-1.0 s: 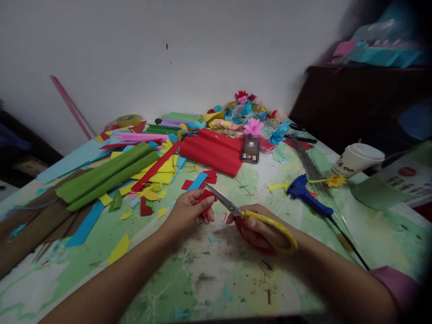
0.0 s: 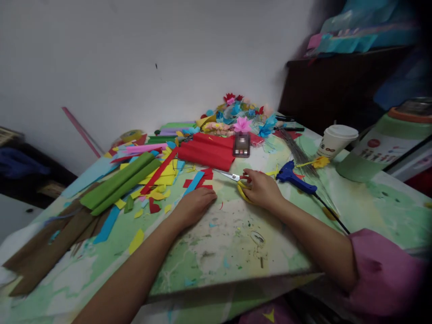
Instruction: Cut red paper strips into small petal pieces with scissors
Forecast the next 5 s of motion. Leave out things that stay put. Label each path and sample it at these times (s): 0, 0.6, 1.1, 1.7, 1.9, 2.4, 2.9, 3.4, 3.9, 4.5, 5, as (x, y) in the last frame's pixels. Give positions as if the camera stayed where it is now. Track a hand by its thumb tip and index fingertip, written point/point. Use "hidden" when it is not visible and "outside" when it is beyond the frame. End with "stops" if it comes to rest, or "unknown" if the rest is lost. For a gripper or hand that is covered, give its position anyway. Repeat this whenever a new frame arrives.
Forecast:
long red paper strip: (160, 170) (160, 170) (160, 170) (163, 168) (155, 168) (201, 184) (201, 178) (203, 177) (204, 177) (212, 177) (222, 170)
short blue paper strip: (194, 183) (192, 181) (166, 180) (126, 179) stops
left hand: (211, 201)/(218, 199) (186, 187)/(188, 183) (133, 173)/(130, 177) (162, 173)/(159, 174) (160, 169)/(159, 169) (208, 186)/(209, 185) (216, 199)/(217, 190) (213, 197)/(214, 195) (212, 192)/(211, 197) (222, 197)/(221, 203) (230, 203)/(224, 217)
right hand: (243, 187)/(242, 174) (244, 187)/(242, 178) (244, 188)/(240, 181) (244, 189)/(240, 179) (244, 188)/(241, 181) (215, 203)/(208, 204) (211, 201)/(219, 206) (214, 202)/(221, 207) (214, 202)/(222, 207) (217, 194)/(221, 197) (222, 187)/(226, 194)

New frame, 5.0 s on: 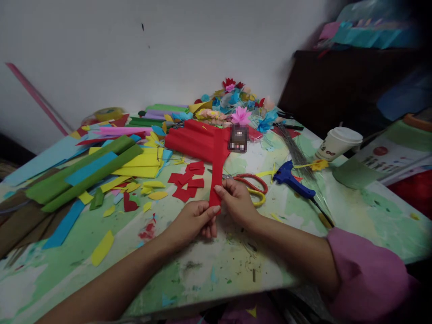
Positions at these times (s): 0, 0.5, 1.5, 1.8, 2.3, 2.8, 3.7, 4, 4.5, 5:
scissors with red and yellow handles: (246, 184) (246, 184) (246, 184) (246, 184) (246, 184) (233, 183) (231, 191) (232, 194) (230, 197) (227, 203)
long red paper strip: (217, 167) (224, 168) (229, 169) (223, 171) (230, 172) (214, 164) (189, 159) (187, 155) (187, 159) (203, 157)
left hand: (224, 208)/(215, 223) (224, 215)/(215, 233) (223, 215)/(213, 226) (220, 206)/(215, 221) (218, 209)/(213, 226) (211, 198)/(208, 200) (190, 182)/(189, 184) (189, 179)/(188, 189) (192, 182)/(194, 186) (198, 190)/(201, 194)
right hand: (215, 187)/(219, 195) (213, 190)/(216, 201) (213, 189)/(217, 200) (211, 192)/(215, 203) (217, 187)/(218, 196) (222, 191)/(224, 192) (225, 205)/(227, 182) (225, 212)/(226, 180) (223, 214)/(223, 182) (221, 222)/(219, 187)

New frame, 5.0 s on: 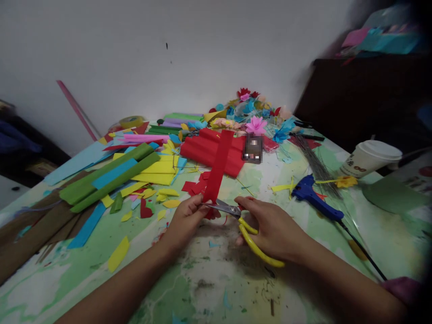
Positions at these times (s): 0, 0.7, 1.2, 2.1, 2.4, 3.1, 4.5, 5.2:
scissors with red and yellow handles: (244, 221) (245, 221) (245, 221) (245, 216) (244, 215) (244, 221) (240, 227) (238, 233)
long red paper strip: (219, 168) (225, 173) (223, 172) (217, 191) stops
left hand: (213, 203)/(216, 207) (214, 207)/(215, 213) (214, 206)/(214, 216) (210, 197)/(212, 202) (205, 192)/(205, 194) (204, 192)/(200, 187) (207, 196)/(200, 191) (205, 197)/(204, 192)
right hand: (236, 240)/(234, 200) (236, 242)/(236, 216) (235, 241)/(240, 220) (238, 229)/(241, 212) (240, 229)/(239, 205) (236, 234)/(240, 211) (238, 236)/(235, 210) (231, 256)/(227, 219)

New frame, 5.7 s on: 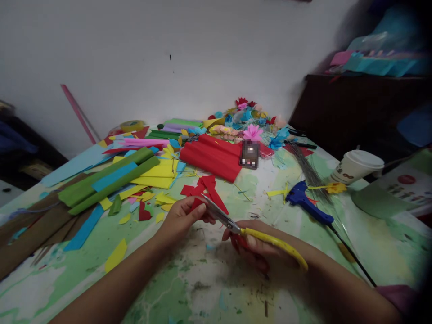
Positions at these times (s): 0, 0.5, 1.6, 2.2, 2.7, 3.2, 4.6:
scissors with red and yellow handles: (244, 235) (249, 239) (256, 235) (247, 235) (246, 232) (246, 217) (254, 207)
small folded red paper piece: (198, 206) (197, 206) (201, 210) (208, 208) (206, 209) (200, 206) hidden
left hand: (208, 206)/(211, 209) (208, 207)/(206, 220) (203, 198)/(204, 216) (212, 206)/(207, 223) (211, 204)/(204, 221) (204, 197)/(198, 212) (205, 197)/(202, 198)
right hand: (246, 239)/(226, 242) (253, 242)/(224, 251) (258, 233)/(227, 249) (252, 227)/(223, 244) (251, 225)/(229, 246) (237, 226)/(238, 226) (214, 206)/(214, 196)

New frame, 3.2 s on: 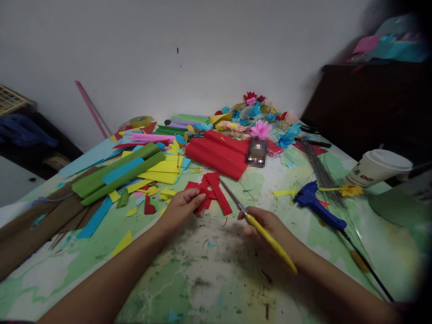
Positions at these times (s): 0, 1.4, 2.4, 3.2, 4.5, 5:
scissors with red and yellow handles: (250, 218) (259, 208) stops
long red paper strip: (219, 194) (210, 189) (203, 200) (202, 199) (216, 204) (217, 206)
left hand: (207, 195)/(201, 210) (208, 195)/(206, 195) (209, 197)/(201, 206) (207, 198)/(201, 203) (223, 221)/(220, 224) (225, 226)/(225, 233)
right hand: (240, 226)/(241, 225) (217, 204)/(218, 194) (265, 166)/(258, 168) (248, 183)/(238, 178) (219, 214)/(227, 224) (220, 215)/(224, 219)

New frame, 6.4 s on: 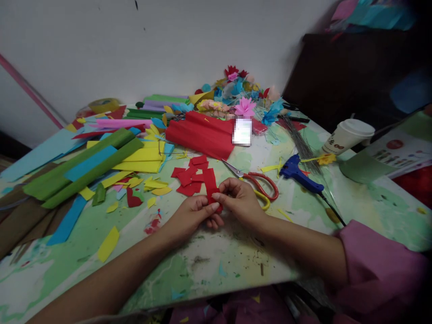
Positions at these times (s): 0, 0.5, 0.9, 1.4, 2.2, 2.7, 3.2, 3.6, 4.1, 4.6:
left hand: (225, 205)/(222, 217) (222, 204)/(219, 214) (223, 207)/(219, 215) (218, 201)/(217, 213) (220, 201)/(215, 215) (227, 214)/(221, 225) (227, 212)/(220, 224) (227, 211)/(219, 223) (219, 199)/(211, 212) (219, 201)/(211, 213)
right hand: (213, 195)/(220, 194) (213, 194)/(220, 202) (214, 191)/(221, 200) (214, 192)/(222, 205) (217, 190)/(223, 208) (216, 192)/(222, 205) (216, 192)/(223, 203) (216, 191)/(222, 202) (211, 198)/(216, 212) (215, 197)/(217, 216)

